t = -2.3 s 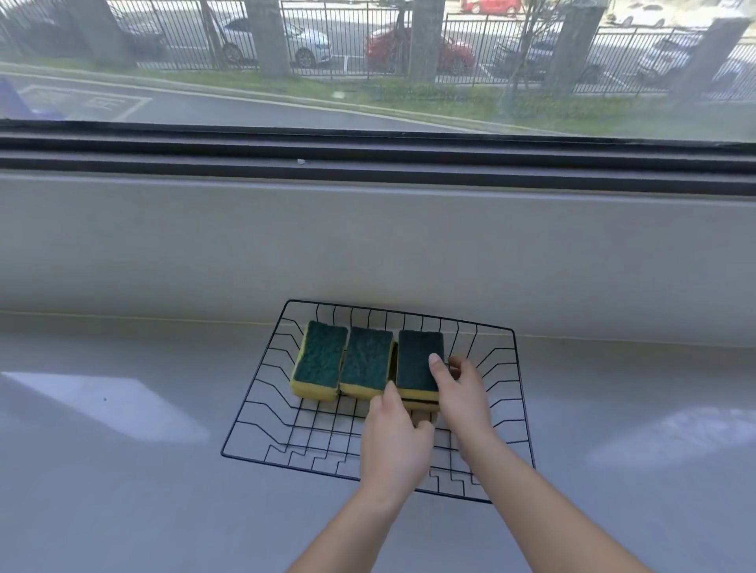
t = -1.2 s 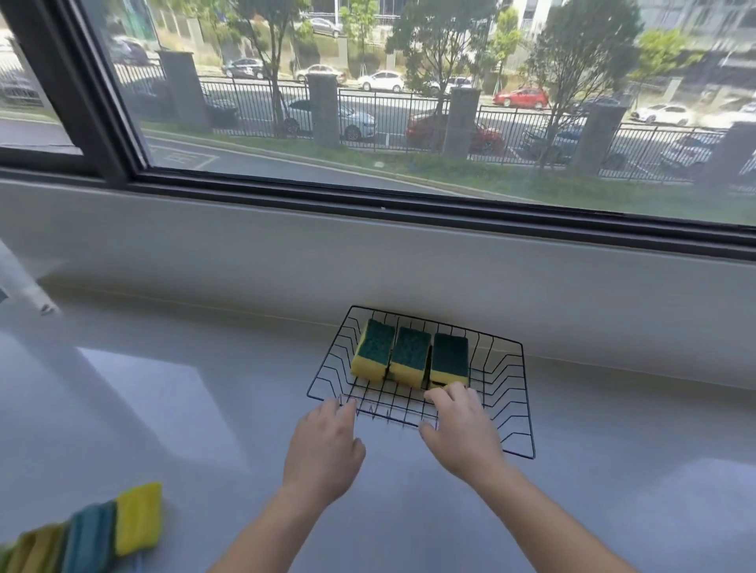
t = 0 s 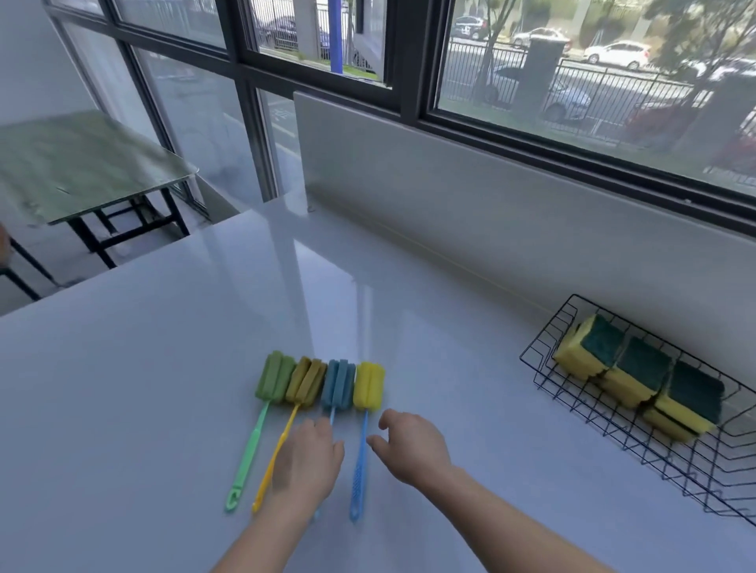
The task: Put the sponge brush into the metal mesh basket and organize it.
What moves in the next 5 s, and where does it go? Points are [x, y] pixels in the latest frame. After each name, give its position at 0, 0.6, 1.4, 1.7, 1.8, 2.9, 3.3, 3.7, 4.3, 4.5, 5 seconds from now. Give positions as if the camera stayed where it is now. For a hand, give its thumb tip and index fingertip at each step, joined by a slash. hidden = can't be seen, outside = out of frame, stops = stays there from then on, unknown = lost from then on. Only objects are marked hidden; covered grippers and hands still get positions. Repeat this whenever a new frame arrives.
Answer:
blue-headed sponge brush: [334, 408] [341, 404] [433, 378] [508, 380] [534, 381] [642, 425] [636, 425] [623, 418] stops
yellow sponge brush with blue handle: [366, 416] [383, 413] [499, 403] [577, 413] [611, 423] [746, 489] [736, 491] [721, 470] [667, 414] [630, 423] [616, 431]
left hand: [338, 433]/[327, 426] [333, 438]/[335, 428] [418, 405]/[423, 391] [481, 401]/[490, 390] [501, 397]/[514, 390] [595, 388]/[615, 402] [601, 390]/[613, 400] [695, 462]/[689, 445] [633, 404]/[640, 400] [605, 380]/[612, 382] [585, 388]/[597, 393]
right hand: [370, 431]/[382, 421] [381, 435]/[387, 441] [497, 424]/[497, 435] [576, 434]/[571, 443] [609, 445]/[601, 451] [744, 495]/[735, 494] [734, 499]/[726, 492] [719, 466]/[707, 464] [732, 479]/[729, 473] outside [717, 466]/[714, 461]

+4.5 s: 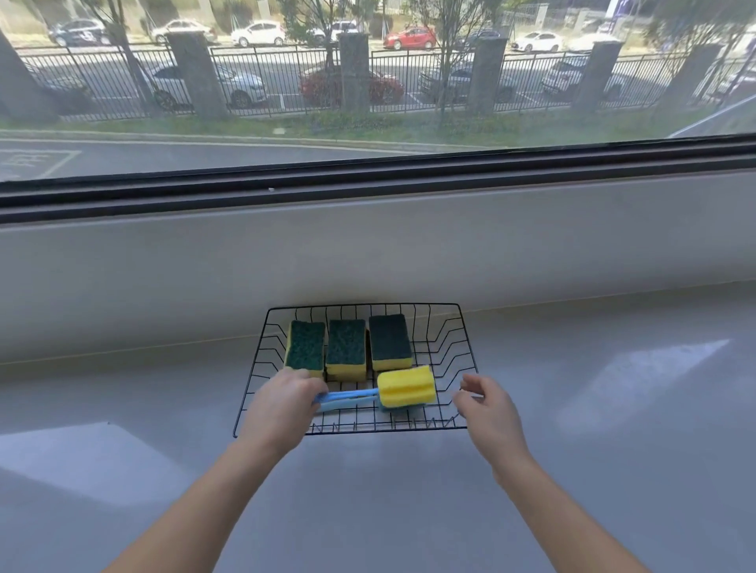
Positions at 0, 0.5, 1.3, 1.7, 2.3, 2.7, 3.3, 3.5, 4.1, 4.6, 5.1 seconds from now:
yellow sponge brush with blue handle: [376, 392] [376, 401] stops
green sponge brush: outside outside outside outside outside outside outside outside outside [231, 487] [352, 379]
brown sponge brush with orange handle: outside outside outside outside outside outside outside outside outside [315, 486] [432, 409]
left hand: [319, 394]/[327, 389] [320, 402]/[333, 396] [324, 407]/[330, 389] [280, 447]/[285, 416] outside outside outside outside outside [206, 543]/[216, 513] [310, 393]/[323, 386]
right hand: [457, 394]/[457, 384] [426, 399]/[424, 394] [418, 398]/[416, 386] [364, 423]/[362, 400] outside/[166, 561] outside outside outside outside [317, 508]/[314, 518] [424, 428]/[419, 438]

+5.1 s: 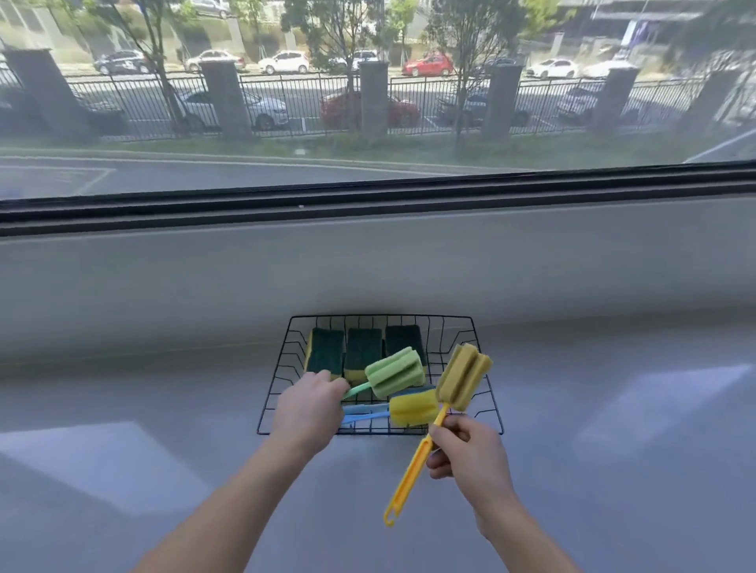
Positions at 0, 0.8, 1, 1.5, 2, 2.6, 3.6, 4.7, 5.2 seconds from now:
green sponge brush: [367, 385] [386, 386] stops
brown sponge brush with orange handle: [442, 415] [444, 403] [442, 394] [400, 396] [390, 418] stops
left hand: [329, 396]/[341, 391] [367, 391]/[372, 387] [408, 417]/[403, 405] [354, 402]/[357, 397] [353, 407]/[360, 397] [324, 386]/[327, 364] [323, 385]/[321, 349] [344, 384]/[333, 334] [345, 384]/[343, 339]
right hand: [434, 432]/[429, 441] [434, 420]/[430, 427] [429, 406]/[422, 413] [462, 422]/[464, 408] [459, 413]/[450, 395] [454, 361]/[448, 360] [403, 342]/[416, 346] [393, 341]/[405, 349] [392, 337]/[402, 350]

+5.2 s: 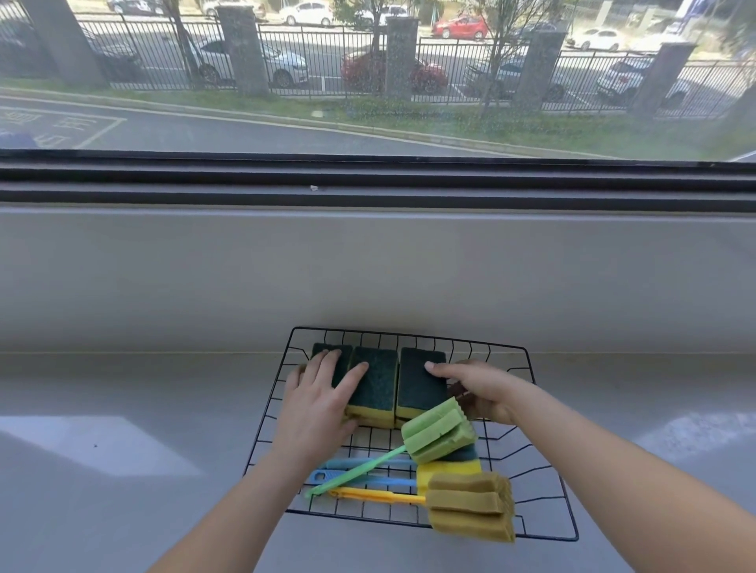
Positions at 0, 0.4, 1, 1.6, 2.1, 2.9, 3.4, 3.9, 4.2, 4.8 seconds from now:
left hand: [356, 426]/[357, 365] [358, 428]/[358, 368] [362, 426]/[358, 366] [358, 428]/[357, 368] [351, 433]/[357, 373] [351, 437]/[359, 377] [354, 428]/[364, 369] [351, 430]/[361, 372] [383, 425]/[375, 366] [387, 427]/[379, 369]
right hand: [422, 371]/[431, 383] [421, 368]/[434, 377] [440, 376]/[450, 386] [441, 376]/[454, 398] [427, 360]/[443, 379] [428, 362]/[434, 378] [432, 360]/[438, 376] [427, 380]/[435, 379] stops

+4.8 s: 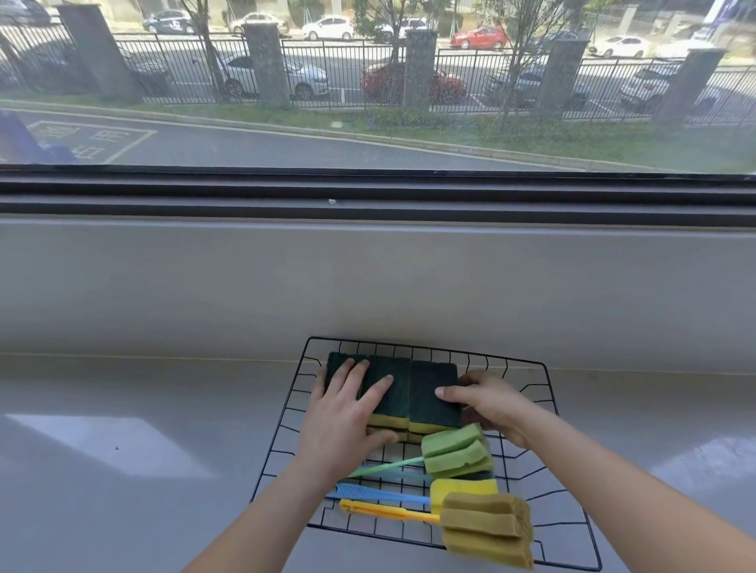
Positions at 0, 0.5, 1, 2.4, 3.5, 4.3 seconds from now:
brown sponge brush with orange handle: [439, 519] [439, 519] [439, 519] [439, 519] [452, 523] [432, 500]
green and yellow sponge stack: [344, 384] [344, 386] [347, 389] [352, 388] [345, 405] [345, 405]
left hand: [392, 436]/[385, 377] [388, 439]/[382, 382] [346, 433]/[345, 363] [347, 416]/[345, 373] [410, 489]/[425, 477] [402, 452]/[407, 425]
right hand: [435, 394]/[447, 389] [433, 391]/[447, 386] [436, 389]/[449, 386] [438, 390]/[453, 385] [490, 545]/[496, 485] [515, 455]/[491, 444]

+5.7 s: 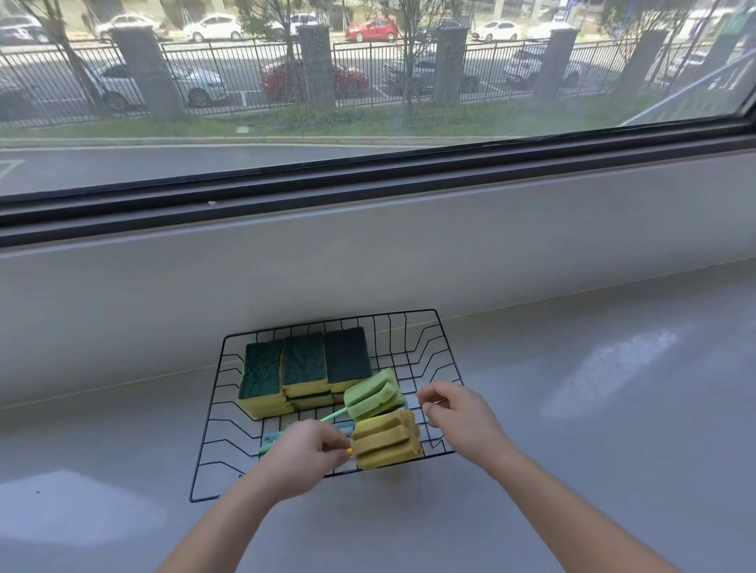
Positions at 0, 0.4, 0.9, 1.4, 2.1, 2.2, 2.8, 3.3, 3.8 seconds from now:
brown sponge brush with orange handle: [353, 449] [338, 419] stops
left hand: [345, 449]/[350, 453] [331, 416]/[338, 412] [331, 422]/[335, 407] [289, 417]/[292, 404] [288, 428]/[284, 417] [331, 435]/[328, 417] [320, 435]/[334, 428] [323, 427]/[335, 403] [253, 434]/[232, 403]
right hand: [431, 402]/[418, 398] [426, 405]/[412, 395] [416, 408]/[405, 394] [392, 384]/[389, 378] [416, 411]/[403, 406] [407, 418]/[396, 422] [400, 424]/[398, 410] [418, 414]/[403, 390] [390, 376]/[379, 388]

